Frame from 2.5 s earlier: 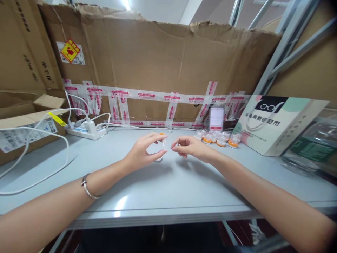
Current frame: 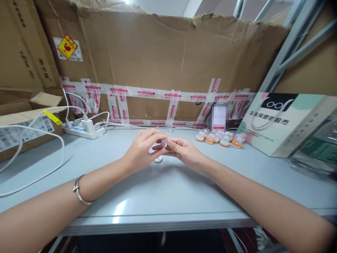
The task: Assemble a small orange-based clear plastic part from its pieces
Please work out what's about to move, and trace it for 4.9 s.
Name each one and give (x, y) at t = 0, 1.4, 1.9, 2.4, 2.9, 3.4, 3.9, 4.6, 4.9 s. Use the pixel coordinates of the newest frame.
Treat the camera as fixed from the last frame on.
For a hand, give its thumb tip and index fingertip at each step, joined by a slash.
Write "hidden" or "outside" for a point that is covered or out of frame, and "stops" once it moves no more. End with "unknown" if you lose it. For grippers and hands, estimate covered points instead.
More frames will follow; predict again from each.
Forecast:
white perforated plastic basket: (165, 143) (171, 137) (166, 142) (167, 142) (179, 136) (184, 144) hidden hidden hidden
white round base disc: (158, 160) (160, 156) (165, 152) stops
orange plastic ring cap: (163, 135) (163, 135) (163, 135) (163, 135) (163, 135) (160, 134) (157, 141) stops
left hand: (166, 148)/(169, 139) (163, 160)/(161, 154) (166, 157)/(165, 151) (167, 156)/(165, 152) (164, 138)/(161, 133) (162, 130)/(159, 135) (158, 140)/(158, 138) (161, 144)/(163, 142) (159, 145)/(161, 140)
right hand: (168, 140)/(157, 143) (168, 141)/(166, 135) (165, 147)/(162, 141) (167, 143)/(164, 139) (179, 134)/(179, 132) (181, 139)/(182, 142) (167, 160)/(171, 149) (165, 159)/(166, 150) (181, 149)/(179, 148)

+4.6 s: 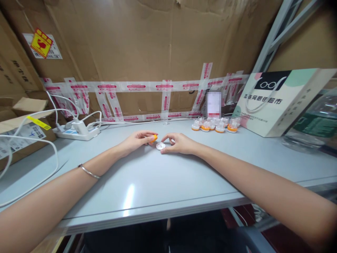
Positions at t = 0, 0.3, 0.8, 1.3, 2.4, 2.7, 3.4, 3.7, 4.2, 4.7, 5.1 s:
white round base disc: (161, 146) (161, 146) (161, 146) (161, 146) (160, 147) (159, 147) (159, 147) (160, 148) (160, 148) (158, 144) (160, 134)
orange plastic ring cap: (154, 138) (153, 136) (157, 135) (160, 136) (159, 141) (159, 143) (158, 144) (161, 143) (160, 144) (157, 140) (158, 133)
left hand: (156, 138)/(158, 135) (154, 139)/(157, 133) (156, 136)/(157, 136) (157, 135)/(158, 135) (164, 149)/(158, 146) (164, 149)/(157, 145) (163, 150)/(159, 145) (160, 151)/(158, 145) (162, 149)/(162, 144) (160, 146)/(161, 141) (160, 138)/(160, 130)
right hand: (162, 152)/(162, 143) (177, 140)/(176, 139) (164, 137)/(165, 133) (162, 135)/(162, 137) (160, 141)/(159, 144) (160, 143)/(159, 146) (161, 148)/(159, 147) (161, 148)/(159, 144) (162, 150)/(162, 139) (160, 146)/(163, 133) (162, 134)/(162, 132)

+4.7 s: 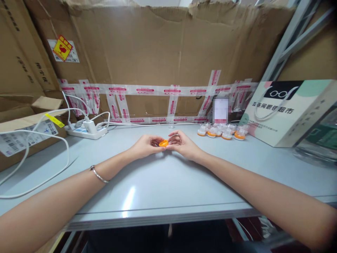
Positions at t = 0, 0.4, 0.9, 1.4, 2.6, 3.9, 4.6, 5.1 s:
white perforated plastic basket: hidden hidden hidden hidden (187, 144) (169, 138) (182, 144) (181, 146)
white round base disc: (164, 147) (168, 137) (169, 137) (168, 137) (165, 153) hidden (166, 139) hidden
orange plastic ring cap: (164, 143) (165, 136) (166, 137) (165, 138) (164, 150) (168, 144) (164, 136) (168, 136)
left hand: (167, 149)/(168, 144) (167, 141)/(167, 133) (168, 143)/(168, 135) (167, 143)/(165, 138) (166, 156)/(169, 143) (171, 149)/(173, 141) (165, 142)/(167, 132) (169, 140)/(173, 131)
right hand: (166, 149)/(170, 137) (170, 137)/(170, 136) (171, 136)/(168, 134) (170, 137)/(167, 137) (187, 148)/(186, 145) (170, 138)/(169, 136) (178, 140)/(179, 141) (171, 136)/(172, 145)

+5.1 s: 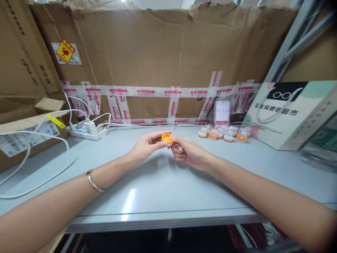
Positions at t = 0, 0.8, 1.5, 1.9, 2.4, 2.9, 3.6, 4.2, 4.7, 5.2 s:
white perforated plastic basket: (180, 148) (173, 136) (170, 139) (169, 135) (168, 128) (168, 130) (168, 131) (162, 128) (161, 128) (159, 126)
white round base disc: hidden hidden hidden hidden (168, 140) (169, 141) (167, 142) (162, 137) stops
orange plastic ring cap: (167, 138) (169, 144) (169, 145) (168, 142) (168, 137) (168, 138) (167, 139) (162, 135) (161, 134) (160, 132)
clear plastic cover: (172, 126) (172, 126) (172, 126) (172, 126) (172, 126) (172, 126) (172, 126) (172, 126) (169, 122) (164, 116)
left hand: (168, 143)/(172, 133) (172, 146)/(171, 139) (170, 148)/(171, 142) (168, 146)/(170, 140) (167, 144)/(167, 134) (163, 144)/(166, 139) (167, 142)/(165, 137) (162, 138)/(158, 135) (161, 137)/(157, 134) (161, 135)/(156, 132)
right hand: (170, 138)/(172, 147) (174, 135)/(177, 133) (172, 140)/(172, 139) (172, 143)/(167, 135) (174, 144)/(164, 134) (174, 144)/(174, 119) (171, 144)/(166, 126) (175, 126)/(177, 118) (169, 128)/(169, 118) (165, 121)/(167, 112)

